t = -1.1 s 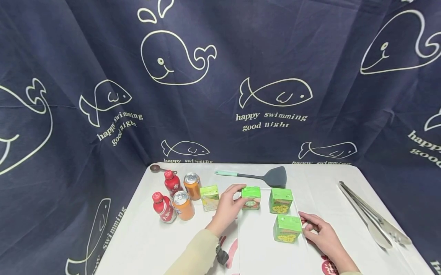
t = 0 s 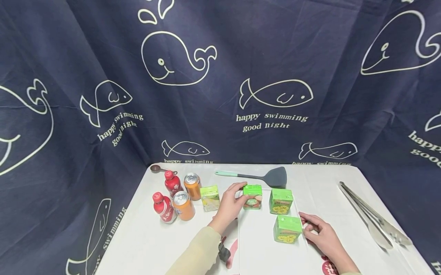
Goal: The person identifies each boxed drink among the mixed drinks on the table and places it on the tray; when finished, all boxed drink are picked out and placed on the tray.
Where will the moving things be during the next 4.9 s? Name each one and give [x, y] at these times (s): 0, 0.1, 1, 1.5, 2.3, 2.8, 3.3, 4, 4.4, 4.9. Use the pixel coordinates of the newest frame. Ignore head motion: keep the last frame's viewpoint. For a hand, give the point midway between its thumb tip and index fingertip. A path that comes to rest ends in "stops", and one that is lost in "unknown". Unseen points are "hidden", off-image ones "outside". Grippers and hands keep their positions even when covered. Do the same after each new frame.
pale yellow-green drink carton: [210, 198] [210, 198] [210, 198] [210, 198] [211, 198] [211, 198] [211, 199] [211, 200] [213, 203] [223, 205]
left hand: [254, 189] [254, 189] [230, 184] [216, 188] [214, 191] [214, 192] [215, 192] [215, 194] [217, 195] [229, 198]

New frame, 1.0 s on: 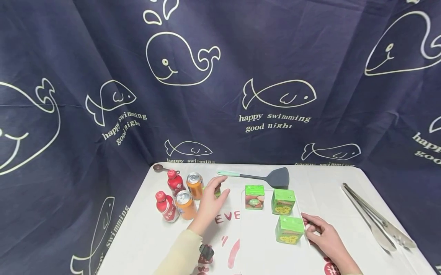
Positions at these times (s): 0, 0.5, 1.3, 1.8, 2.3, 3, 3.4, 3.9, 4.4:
pale yellow-green drink carton: [216, 192] [216, 192] [213, 197] [213, 197] [213, 198] [213, 199] [215, 201] [226, 204] [246, 212]
left hand: [233, 184] [218, 187] [217, 191] [217, 191] [217, 192] [217, 194] [219, 195] [232, 198] [251, 205]

